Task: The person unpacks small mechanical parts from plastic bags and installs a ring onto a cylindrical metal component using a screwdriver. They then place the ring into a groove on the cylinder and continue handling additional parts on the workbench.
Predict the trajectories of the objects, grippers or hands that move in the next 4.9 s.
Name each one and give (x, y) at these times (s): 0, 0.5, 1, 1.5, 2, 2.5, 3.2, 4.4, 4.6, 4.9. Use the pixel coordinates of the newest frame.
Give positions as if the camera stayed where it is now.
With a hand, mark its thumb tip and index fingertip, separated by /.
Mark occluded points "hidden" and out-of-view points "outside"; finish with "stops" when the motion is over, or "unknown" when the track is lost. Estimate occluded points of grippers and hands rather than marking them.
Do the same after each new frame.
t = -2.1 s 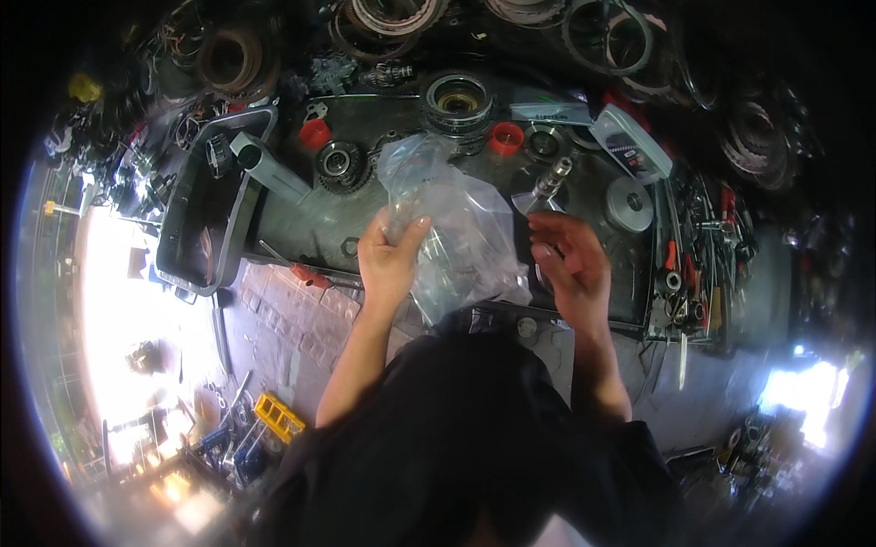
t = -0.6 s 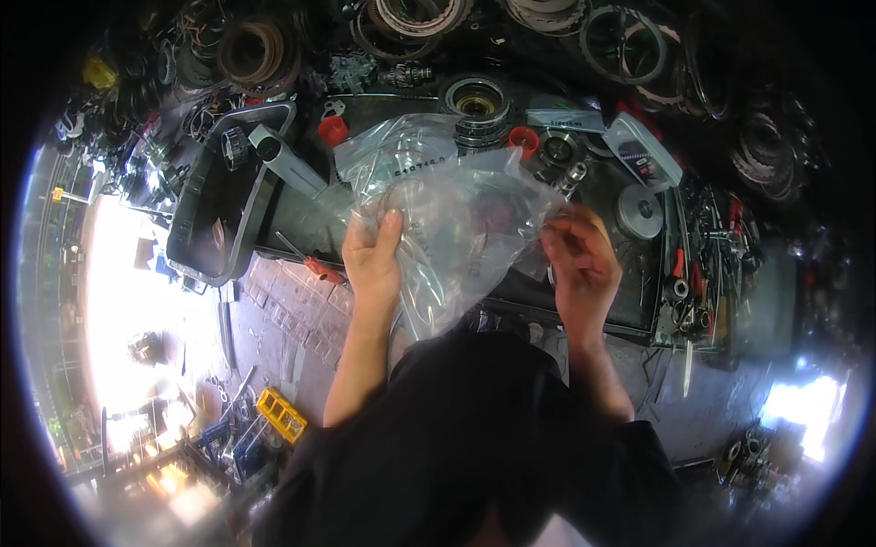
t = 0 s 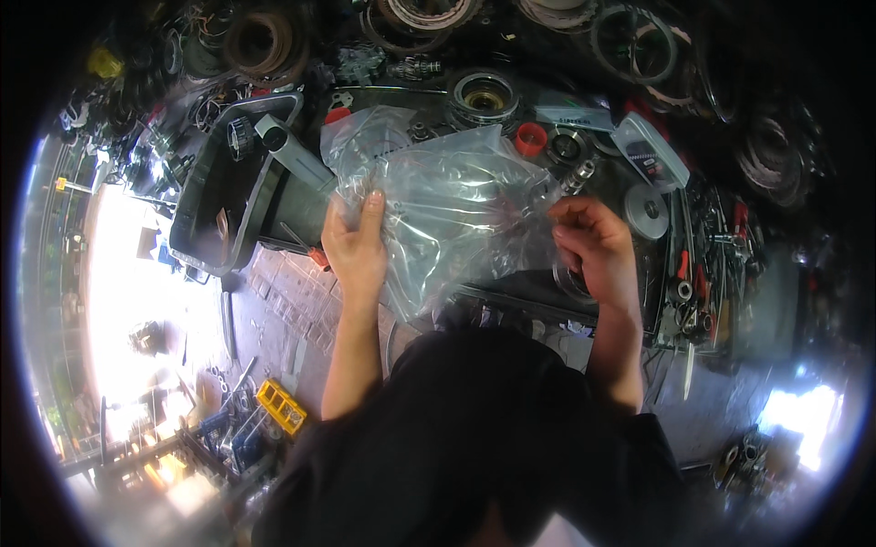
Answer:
small clear printed plastic bag: (367, 145) (350, 152) (366, 152) (359, 144) (375, 144) (564, 96) (586, 88) (542, 70) stops
large clear plastic bag: (463, 212) (432, 206) (435, 202) (415, 200) (458, 192) (633, 237) (670, 227) (538, 244) (513, 249) (497, 262)
thin flat seal ring: (458, 205) (412, 203) (423, 199) (499, 212) (567, 227) (622, 241) (656, 232) (540, 255) (507, 262) hidden
left hand: (376, 193)/(370, 183) (369, 206)/(362, 197) (383, 209)/(377, 201) (369, 205)/(363, 190) (385, 185)/(382, 170) (560, 81)/(562, 82) (585, 86)/(565, 71) (508, 248)/(514, 236) (472, 228)/(483, 213) (486, 239)/(501, 225)
right hand: (558, 232)/(552, 212) (503, 234)/(505, 210) (488, 215)/(479, 201) (456, 233)/(450, 209) (503, 225)/(498, 226) (674, 268)/(674, 268) (702, 261)/(704, 259) (564, 263)/(567, 255) (569, 263)/(568, 250) (536, 250)/(534, 239)

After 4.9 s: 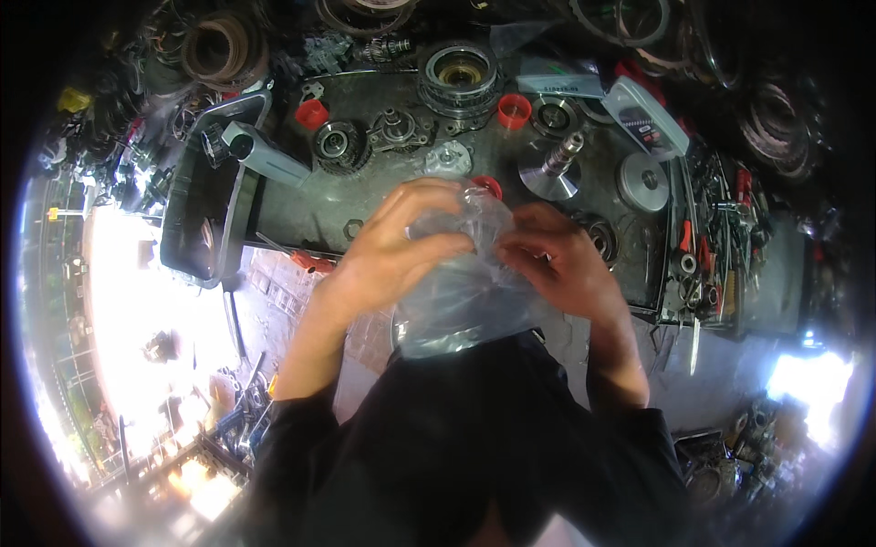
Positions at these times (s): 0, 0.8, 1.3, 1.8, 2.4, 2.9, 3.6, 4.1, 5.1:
large clear plastic bag: (465, 280) (473, 206) (440, 204) (467, 211) (395, 149) (540, 49) (549, 52) (526, 48) (526, 48)
thin flat seal ring: hidden hidden hidden hidden (610, 164) (684, 165) (719, 175) (588, 221) (354, 300)
left hand: (449, 257)/(463, 242) (496, 302)/(508, 287) (472, 302)/(498, 274) (420, 266)/(396, 225) (448, 157)/(451, 161) (595, 74)/(588, 68) (592, 51)/(580, 43) (540, 188)/(548, 174) (321, 280)/(331, 287)
right hand: (512, 259)/(509, 247) (468, 246)/(471, 222) (458, 255)/(455, 221) (484, 245)/(482, 224) (641, 169)/(640, 166) (713, 183)/(711, 183) (733, 199)/(732, 197) (625, 205)/(616, 210) (360, 282)/(361, 273)

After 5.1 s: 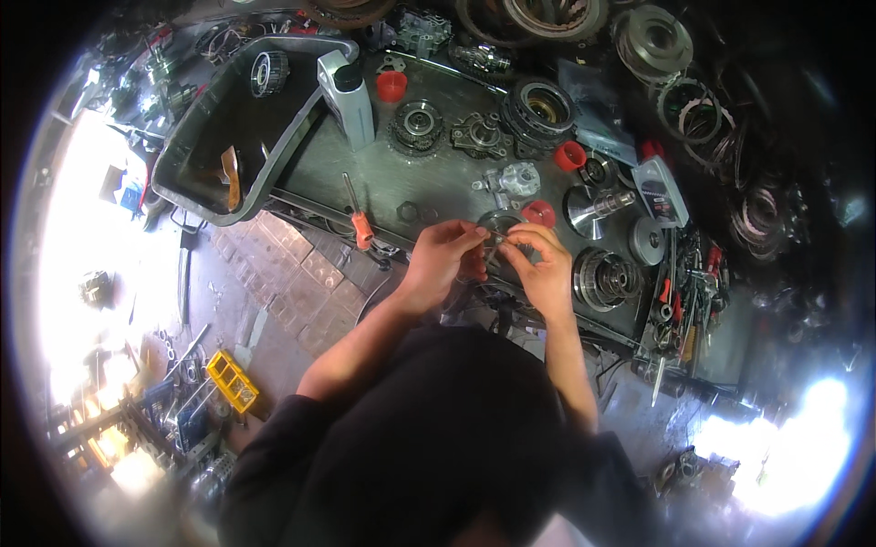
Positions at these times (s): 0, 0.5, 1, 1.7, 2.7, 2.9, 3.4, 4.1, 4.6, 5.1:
thin flat seal ring: (495, 260) (523, 244) (514, 249) (541, 267) (544, 345) (544, 349) (533, 316) (551, 316) (546, 310) (544, 307)
cylindrical steel piston drum: (498, 232) (498, 232) (503, 237) (518, 242) (486, 261) (488, 261) (483, 267) (478, 264) stops
left hand: (480, 228)/(484, 238) (458, 223)/(464, 226) (450, 248)/(455, 251) (470, 270)/(472, 257) (516, 317)/(499, 287) (518, 324)/(502, 291) (521, 335)/(504, 294) (525, 328)/(508, 289) stops
right hand: (511, 243)/(516, 234) (545, 229)/(543, 231) (525, 241)/(531, 237) (550, 260)/(546, 243) (560, 348)/(553, 340) (561, 345)/(557, 334) (545, 302)/(548, 284) (561, 306)/(563, 282) (558, 314)/(558, 286) (551, 297)/(560, 272)

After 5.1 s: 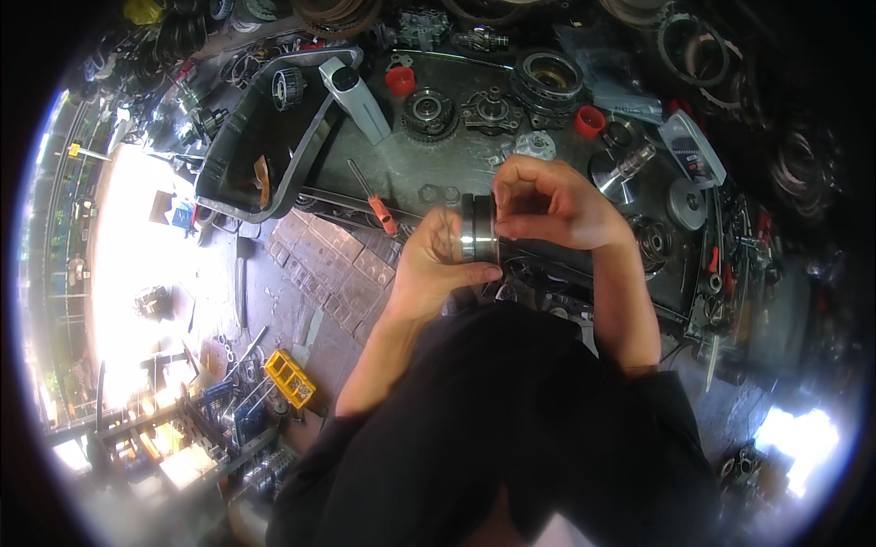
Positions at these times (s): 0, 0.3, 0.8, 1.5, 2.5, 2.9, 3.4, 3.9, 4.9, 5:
thin flat seal ring: (495, 243) (496, 246) (500, 254) (459, 250) (438, 254) (425, 261) hidden hidden hidden hidden
fine wire ring: (446, 239) (447, 241) (453, 247) (429, 226) hidden hidden (430, 279) hidden hidden hidden
cylindrical steel piston drum: (478, 228) (478, 231) (485, 254) (451, 248) (422, 210) (407, 219) (469, 278) (464, 302) (429, 260) (426, 261)
left hand: (497, 271)/(467, 230) (496, 272)/(467, 233) (490, 306)/(471, 250) (407, 293)/(440, 209) (415, 235)/(394, 187) (399, 228)/(389, 207) (474, 317)/(440, 292) (422, 304)/(447, 281) (407, 238)/(414, 223) (402, 237)/(412, 220)
right hand: (505, 234)/(507, 205) (503, 235)/(506, 209) (514, 213)/(503, 196) (505, 210)/(495, 198) (474, 258)/(471, 272) (460, 281)/(452, 274) (490, 231)/(474, 191) (529, 303)/(476, 246) (468, 240)/(462, 229) (466, 237)/(458, 228)

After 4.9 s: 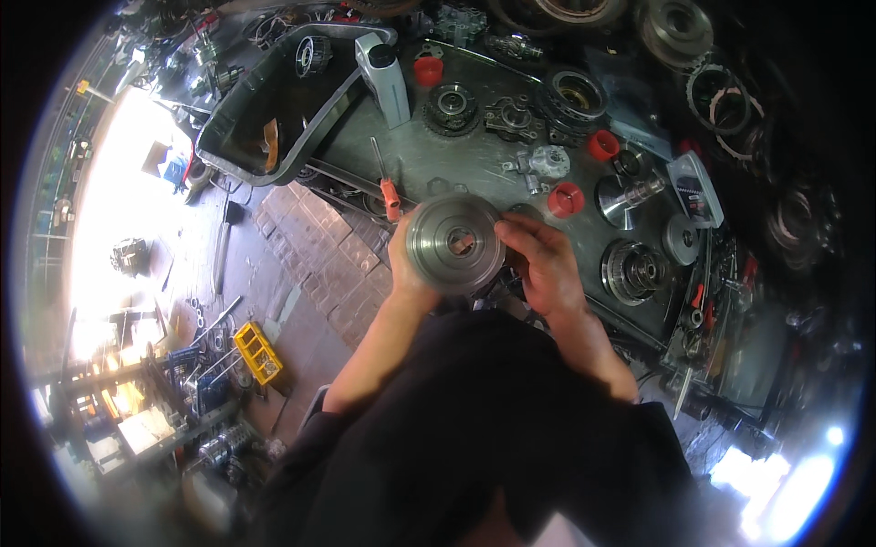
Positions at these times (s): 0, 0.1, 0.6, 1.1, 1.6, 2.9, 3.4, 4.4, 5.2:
thin flat seal ring: hidden hidden (470, 245) (490, 250) (492, 271) (414, 312) (481, 267) (500, 231) (495, 231)
cylindrical steel piston drum: (456, 243) (453, 244) (436, 236) (398, 194) (398, 200) (414, 206) (411, 207) (431, 232) (441, 237)
left hand: (435, 218)/(443, 205) (433, 216)/(444, 201) (405, 217)/(427, 185) (434, 232)/(407, 179) (446, 239)/(423, 206) (449, 252)/(430, 197) (455, 247)/(427, 206) (449, 273)/(444, 198) (463, 287)/(440, 194)
right hand: (503, 229)/(494, 219) (501, 226)/(490, 217) (509, 211)/(495, 206) (510, 334)/(513, 312) (512, 356)/(508, 338) (445, 386)/(439, 365) (501, 342)/(508, 318) (525, 207)/(509, 206) (514, 209)/(500, 207)

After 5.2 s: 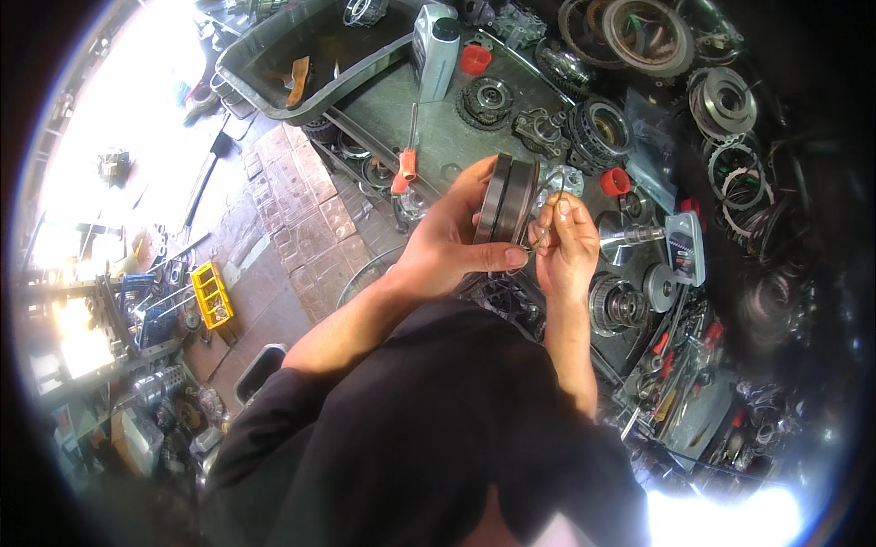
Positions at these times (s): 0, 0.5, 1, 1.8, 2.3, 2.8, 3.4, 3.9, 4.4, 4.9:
thin flat seal ring: (539, 219) (539, 216) (540, 221) (533, 226) (497, 204) (497, 188) (506, 194) (520, 203) (526, 208) (529, 215)
cylindrical steel piston drum: (506, 204) (512, 205) (521, 211) (537, 199) (491, 163) (482, 160) (492, 170) (510, 175) (517, 179) (522, 187)
left hand: (525, 259)/(509, 163) (526, 264)/(516, 167) (533, 266)/(521, 173) (521, 236)/(547, 181) (445, 140)/(492, 143) (457, 149)/(490, 163) (475, 175)/(511, 149) (500, 175)/(523, 158) (508, 192)/(533, 166) (520, 219)/(531, 161)
right hand: (565, 203)/(551, 197) (554, 198)/(543, 189) (549, 202)/(553, 190) (559, 203)/(553, 191) (547, 198)/(548, 184) (537, 158)/(544, 145) (539, 164)/(547, 148) (551, 171)/(559, 156) (558, 176)/(567, 162) (563, 181)/(567, 167)

